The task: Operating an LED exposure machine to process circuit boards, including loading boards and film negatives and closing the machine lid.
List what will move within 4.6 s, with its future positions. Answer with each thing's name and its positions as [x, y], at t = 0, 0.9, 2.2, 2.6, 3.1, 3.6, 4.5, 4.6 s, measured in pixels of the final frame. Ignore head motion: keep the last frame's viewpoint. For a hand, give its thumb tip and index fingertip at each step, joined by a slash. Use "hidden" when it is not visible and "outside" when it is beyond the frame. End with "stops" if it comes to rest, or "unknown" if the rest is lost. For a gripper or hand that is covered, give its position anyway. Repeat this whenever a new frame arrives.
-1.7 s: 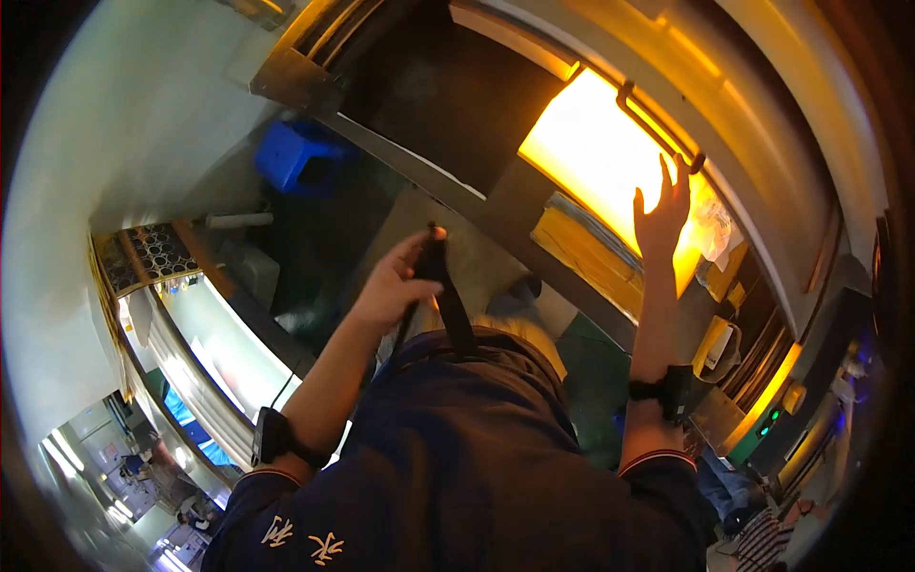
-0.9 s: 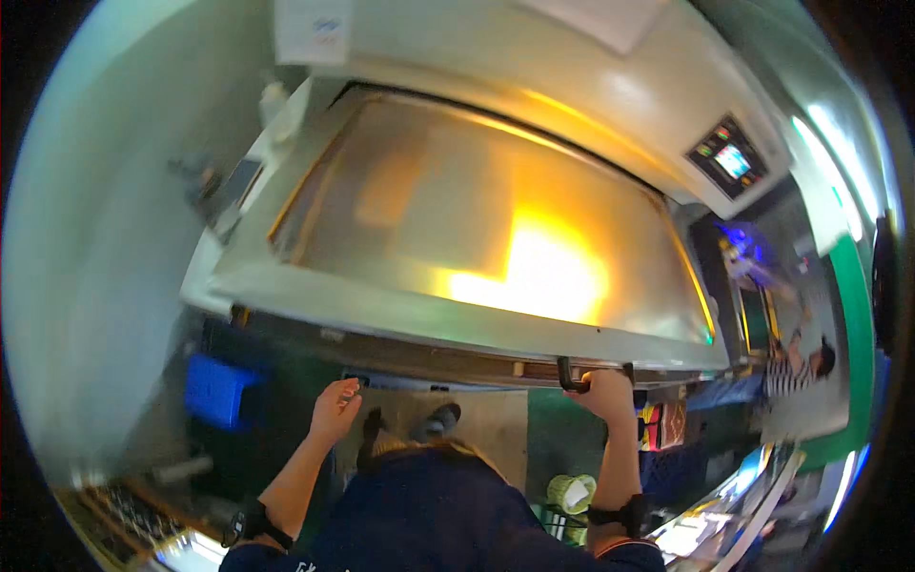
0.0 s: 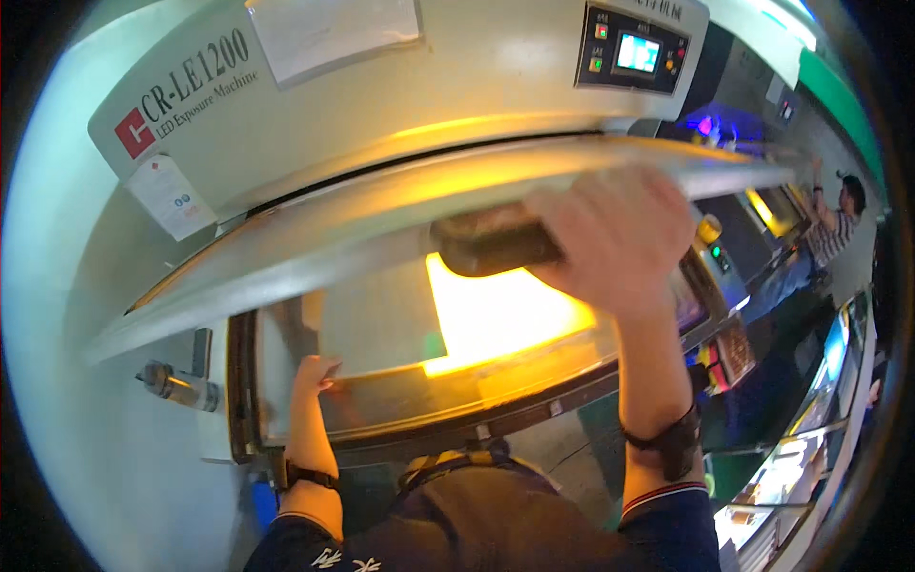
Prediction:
upper exposure frame lid with black handle: [443, 207] [388, 191] [388, 191] [388, 191] [388, 191] [388, 191] [485, 297] [484, 305]
beige circuit board: [379, 322] outside hidden outside hidden hidden hidden hidden
green circuit board: hidden hidden hidden outside [392, 328] [373, 293] [380, 292] [380, 292]
left hand: [338, 362]/[334, 359] [441, 495]/[462, 481] outside [518, 528]/[534, 517] [390, 376]/[398, 377] [382, 377]/[373, 348] [475, 511]/[485, 475] [479, 512]/[492, 479]
right hand: [541, 216]/[560, 216] outside outside outside [480, 550]/[486, 541] [587, 221]/[622, 115] [507, 409]/[511, 388] [513, 419]/[518, 399]

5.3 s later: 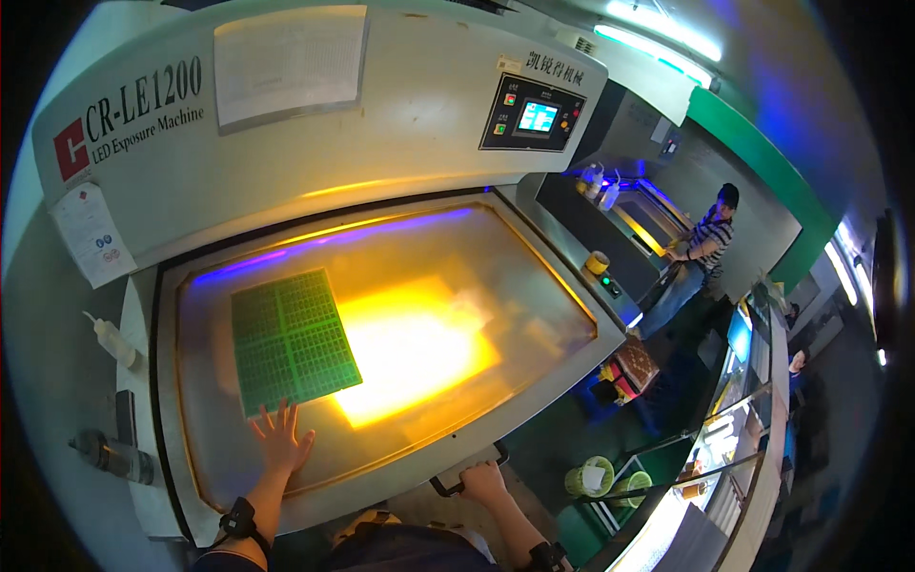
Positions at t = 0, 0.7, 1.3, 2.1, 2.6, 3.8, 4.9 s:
upper exposure frame lid with black handle: [386, 343] [349, 355] stops
yellow squeegee with dark edge: hidden hidden [442, 431] [597, 510] [525, 429] [264, 267] [338, 362]
left hand: [312, 434]/[291, 404] [372, 438]/[313, 393] unknown
right hand: [462, 493]/[467, 484] [494, 483]/[490, 475] [480, 442]/[481, 429] [594, 547]/[594, 540] [583, 451]/[573, 437] [319, 257]/[300, 247] [398, 355]/[374, 343]

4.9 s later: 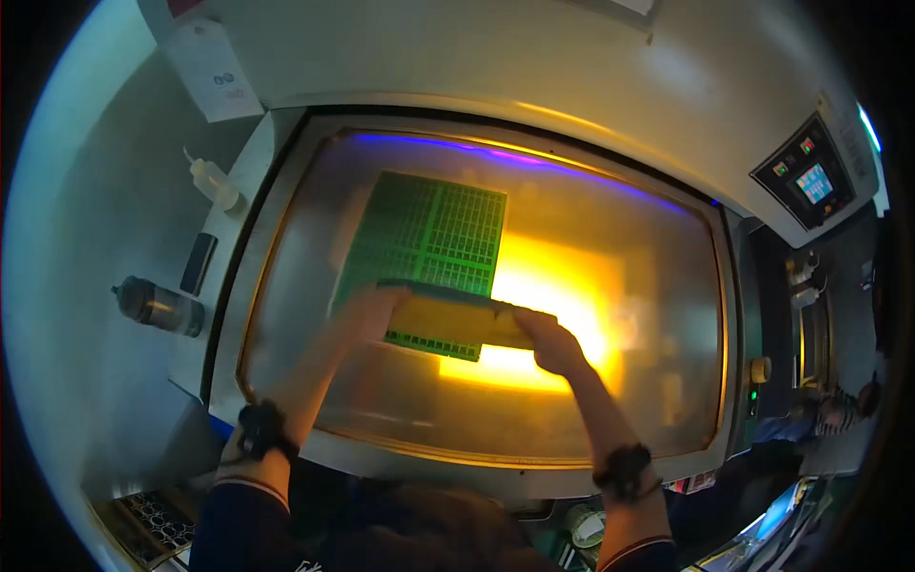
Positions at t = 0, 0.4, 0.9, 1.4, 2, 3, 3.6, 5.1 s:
yellow squeegee with dark edge: [460, 317] [464, 165] [459, 264] [467, 415] [556, 424] [553, 427] [452, 411] [500, 425]
left hand: [378, 332]/[403, 301] [407, 167]/[424, 146] [385, 263]/[399, 242] [375, 434]/[395, 408] [473, 448]/[491, 416] [482, 452]/[493, 423] [366, 407]/[393, 379] [432, 457]/[443, 421]
right hand: [529, 347]/[512, 320] [528, 181]/[512, 160] [528, 287]/[511, 260] [523, 435]/[508, 409] [720, 422]/[731, 412] [731, 399]/[742, 389] [535, 556]/[551, 546] [535, 448]/[530, 420]

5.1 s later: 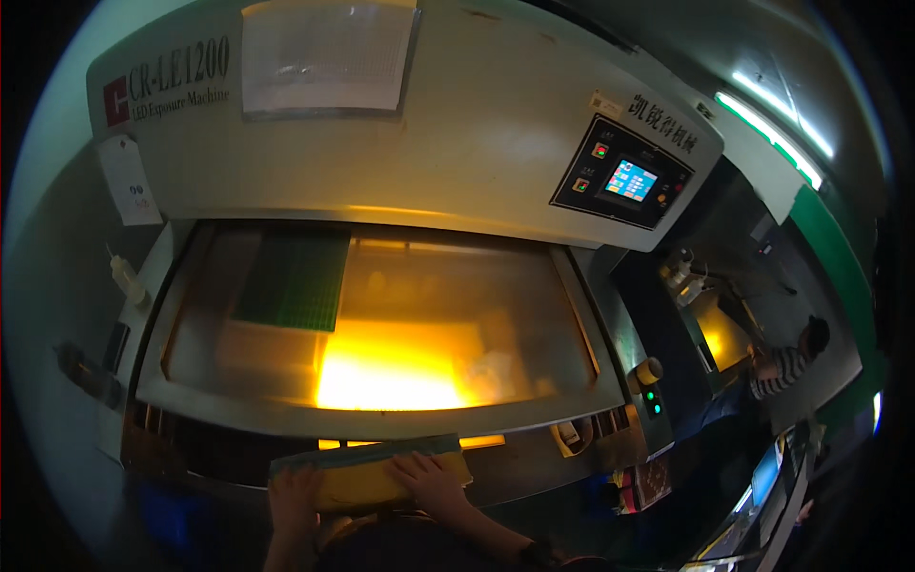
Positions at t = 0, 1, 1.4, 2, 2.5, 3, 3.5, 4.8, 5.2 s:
lower exposure frame lid with black handle: hidden [226, 405] [197, 414] [209, 356] [320, 310] [366, 299] [319, 327] hidden hidden
yellow squeegee with dark edge: [369, 475] [404, 481] stops
white circuit board: hidden [256, 333] [256, 333] [256, 333] [258, 416] [259, 406] [281, 396] hidden hidden
left hand: [318, 511]/[318, 476] [345, 562]/[338, 543] [266, 565]/[262, 547] [257, 458]/[245, 436] [270, 433]/[222, 414] [236, 426]/[217, 416] [269, 433]/[270, 422] unknown
right hand: [409, 493]/[391, 465] [372, 447]/[368, 420] [392, 496]/[408, 487] [413, 487]/[419, 481] [369, 406]/[385, 405] [335, 398]/[342, 389] [383, 392]/[378, 376] outside unknown

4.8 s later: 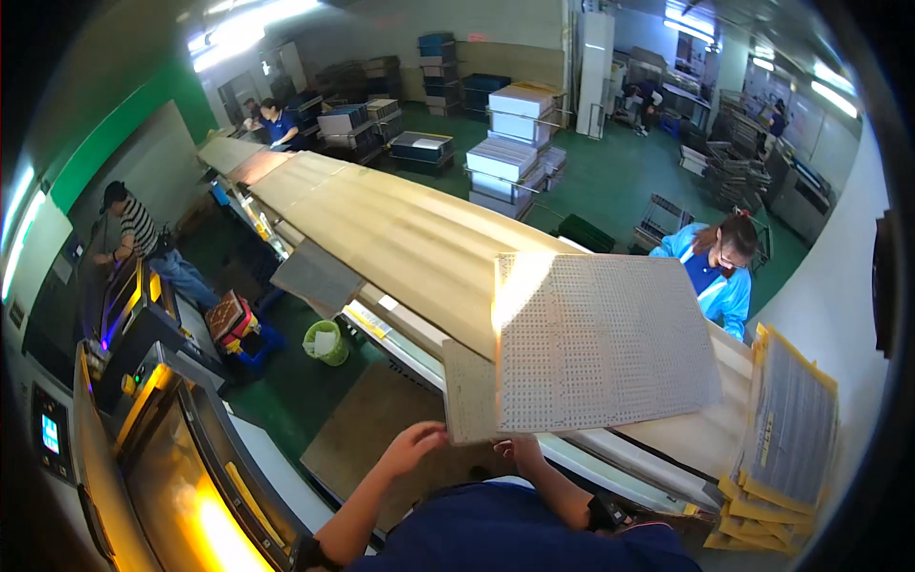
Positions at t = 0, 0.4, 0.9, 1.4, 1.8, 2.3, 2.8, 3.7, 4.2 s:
lower exposure frame lid with black handle: [100, 493] [100, 493] [100, 493] [100, 493] [100, 493] hidden outside outside outside
white circuit board with dotted pattern: [603, 343] [590, 358] [482, 341] [214, 530] outside outside outside stops
left hand: [437, 438]/[442, 429] [503, 423]/[513, 416] [369, 391]/[380, 377] [259, 540]/[257, 538] outside outside outside outside [232, 516]/[227, 533]
right hand: [508, 425]/[498, 433] [512, 420]/[501, 426] [482, 459]/[477, 455] [420, 466]/[417, 465] [287, 491]/[292, 485] [101, 510]/[84, 503] [146, 509]/[138, 507] [292, 491]/[290, 489] [131, 445]/[129, 447]

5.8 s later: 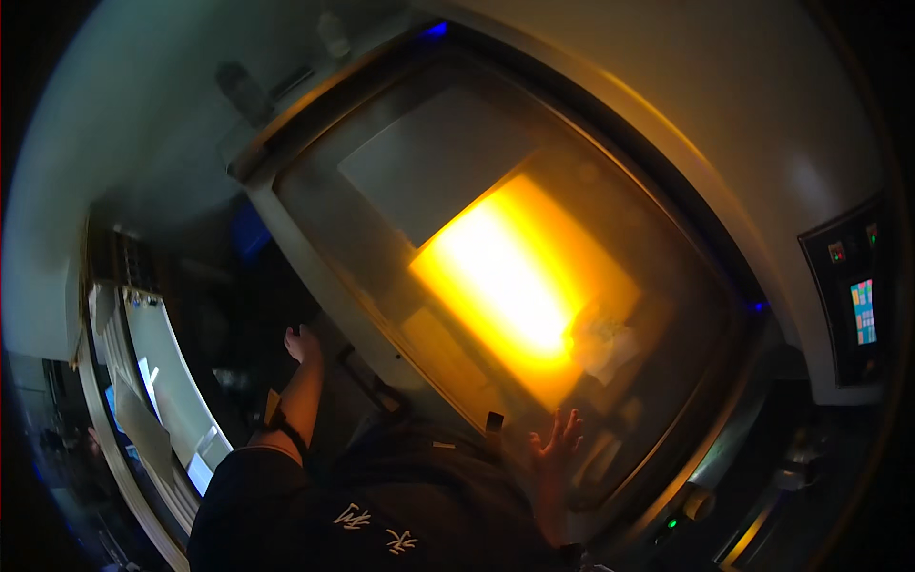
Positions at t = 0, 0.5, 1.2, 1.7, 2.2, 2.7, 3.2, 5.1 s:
yellow squeegee with dark edge: [450, 365] [450, 365] [396, 380] [338, 448] [341, 242] [492, 98] [392, 160] [421, 310]
left hand: [321, 320]/[302, 314] [406, 379]/[408, 371] [400, 365]/[404, 358] [319, 386]/[329, 382] [321, 233]/[350, 222] [455, 97]/[473, 94] [352, 184]/[384, 178] [342, 270]/[365, 263]
right hand: [536, 436]/[564, 412] [473, 519]/[509, 509] [390, 532]/[417, 526] [392, 498]/[418, 486] [395, 315]/[403, 285] [529, 159]/[533, 132] [436, 266]/[440, 239] [468, 371]/[499, 355]

